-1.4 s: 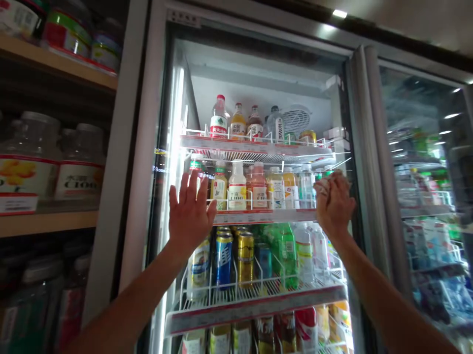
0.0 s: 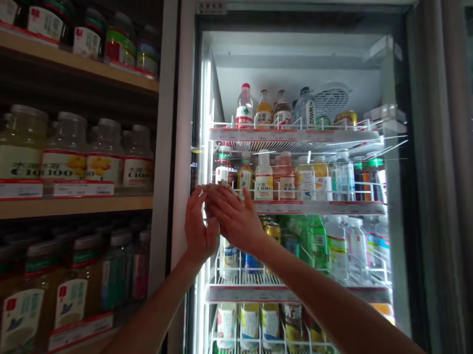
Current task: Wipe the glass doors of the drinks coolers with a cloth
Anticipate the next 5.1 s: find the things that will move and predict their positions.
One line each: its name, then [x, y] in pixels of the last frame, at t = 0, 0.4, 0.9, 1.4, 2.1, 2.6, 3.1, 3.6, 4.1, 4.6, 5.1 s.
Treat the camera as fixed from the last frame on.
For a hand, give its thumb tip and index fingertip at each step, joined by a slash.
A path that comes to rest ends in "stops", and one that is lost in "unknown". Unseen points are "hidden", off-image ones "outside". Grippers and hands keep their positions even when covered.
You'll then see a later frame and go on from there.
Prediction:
crumpled patterned beige cloth: [214, 199] [261, 211] [325, 197] [392, 208] [308, 195] [285, 226] [230, 164] [261, 161] [277, 185] [250, 178] [211, 160]
left hand: [216, 221]/[206, 194] [228, 218]/[224, 196] [235, 217]/[230, 193] [245, 224]/[236, 200] [249, 232]/[239, 207] [300, 241]/[284, 202] [250, 185]/[241, 168] [278, 188]/[275, 169] [272, 202]/[281, 182] [251, 202]/[258, 182] [235, 183]/[229, 163]
right hand: [229, 211]/[218, 198] [275, 224]/[265, 206] [313, 215]/[312, 195] [369, 217]/[377, 200] [300, 215]/[305, 188] [272, 241]/[282, 201] [322, 209]/[325, 186] [324, 206]/[332, 183] [329, 212]/[337, 189] stops

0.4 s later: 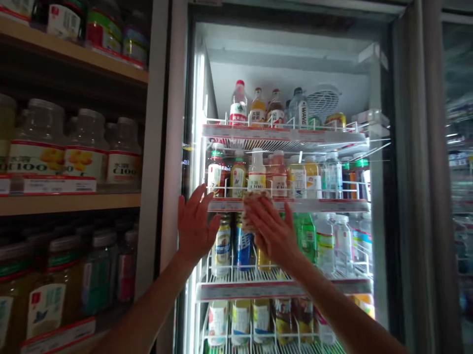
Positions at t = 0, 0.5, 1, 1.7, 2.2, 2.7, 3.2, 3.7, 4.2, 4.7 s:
crumpled patterned beige cloth: [253, 208] [315, 195] [376, 206] [300, 194] [277, 223] [224, 161] [255, 159] [270, 183] [244, 176] [204, 156]
left hand: [220, 216]/[216, 194] [227, 215]/[223, 191] [238, 222]/[229, 198] [241, 230]/[232, 205] [291, 238]/[277, 200] [243, 183]/[234, 165] [271, 186]/[269, 167] [265, 200]/[274, 180] [244, 200]/[252, 180] [228, 180]/[222, 160]
right hand: [267, 221]/[258, 204] [304, 213]/[304, 193] [355, 214]/[363, 199] [292, 213]/[297, 187] [264, 238]/[275, 199] [313, 207]/[316, 185] [315, 204]/[323, 182] [319, 209]/[327, 188] stops

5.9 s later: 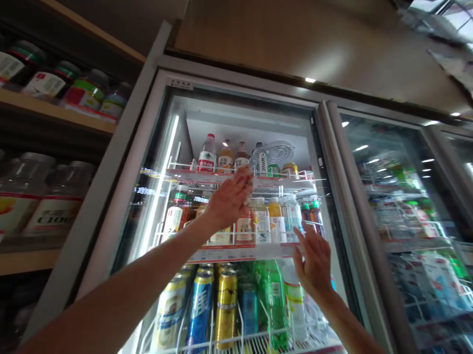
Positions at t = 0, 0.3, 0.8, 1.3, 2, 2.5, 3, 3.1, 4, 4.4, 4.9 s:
crumpled patterned beige cloth: [245, 181] [292, 189] [347, 230] [314, 254] [226, 251] [157, 232] [193, 294] [199, 310] [280, 271] [305, 259] [302, 260]
left hand: [250, 203]/[254, 187] [292, 210]/[298, 196] [352, 250]/[355, 241] [308, 274]/[321, 257] [214, 275]/[231, 252] [162, 280]/[171, 251] [179, 335]/[196, 298] [181, 347]/[200, 308] [165, 303]/[155, 271] [165, 303]/[154, 271] [169, 307]/[156, 276]
right hand: [295, 247]/[292, 229] [316, 245]/[316, 227] [372, 281]/[357, 265] [331, 228]/[325, 211] [278, 234]/[274, 216] [224, 265]/[216, 243] [228, 264]/[221, 244] [228, 264]/[221, 244] unknown

